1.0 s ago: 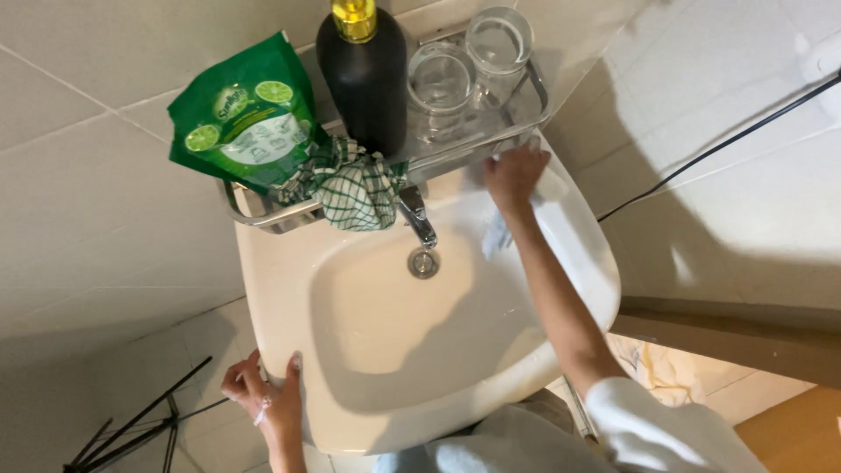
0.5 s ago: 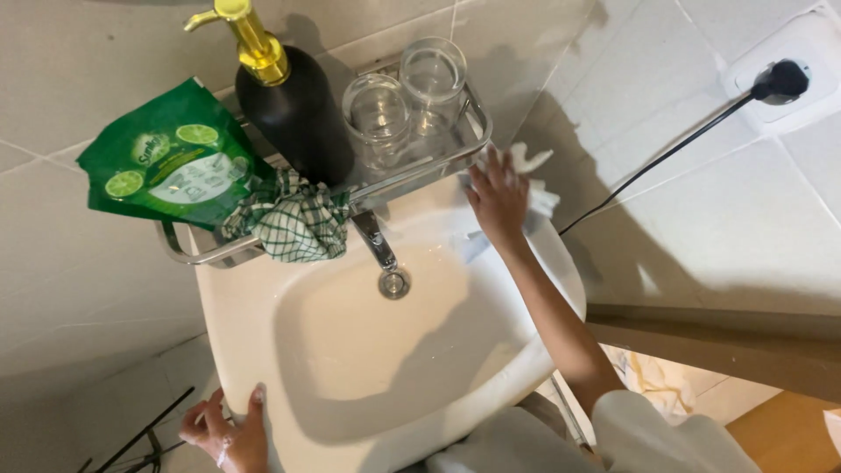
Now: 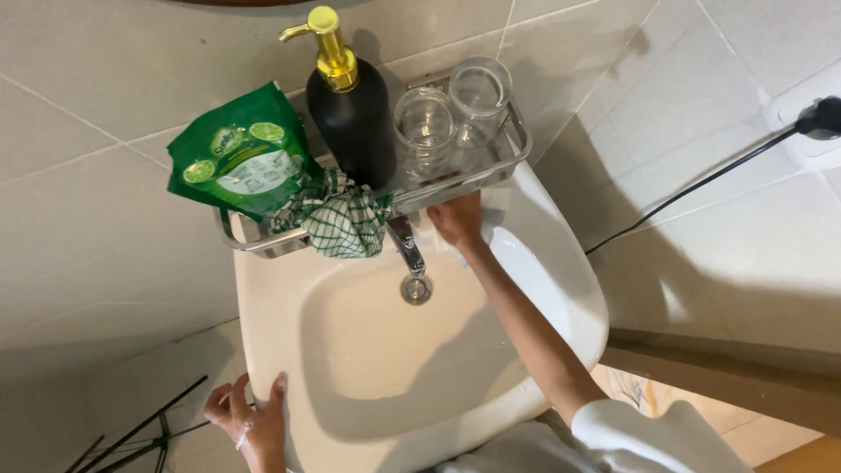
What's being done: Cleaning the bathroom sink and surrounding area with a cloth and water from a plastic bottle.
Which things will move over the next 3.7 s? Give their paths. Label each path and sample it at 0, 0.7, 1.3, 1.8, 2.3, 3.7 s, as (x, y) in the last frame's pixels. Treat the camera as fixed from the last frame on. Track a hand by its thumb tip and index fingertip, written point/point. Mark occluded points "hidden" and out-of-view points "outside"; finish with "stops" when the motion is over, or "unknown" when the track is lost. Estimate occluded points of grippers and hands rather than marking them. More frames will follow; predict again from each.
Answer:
white cleaning cloth: (484, 221) (424, 280) (440, 252) (401, 275) (319, 253) (308, 267)
right hand: (427, 204)/(428, 191) (412, 264)/(412, 256) (427, 209)/(432, 186) (363, 223)/(366, 196) (313, 283)/(298, 275) (291, 253)/(288, 228)

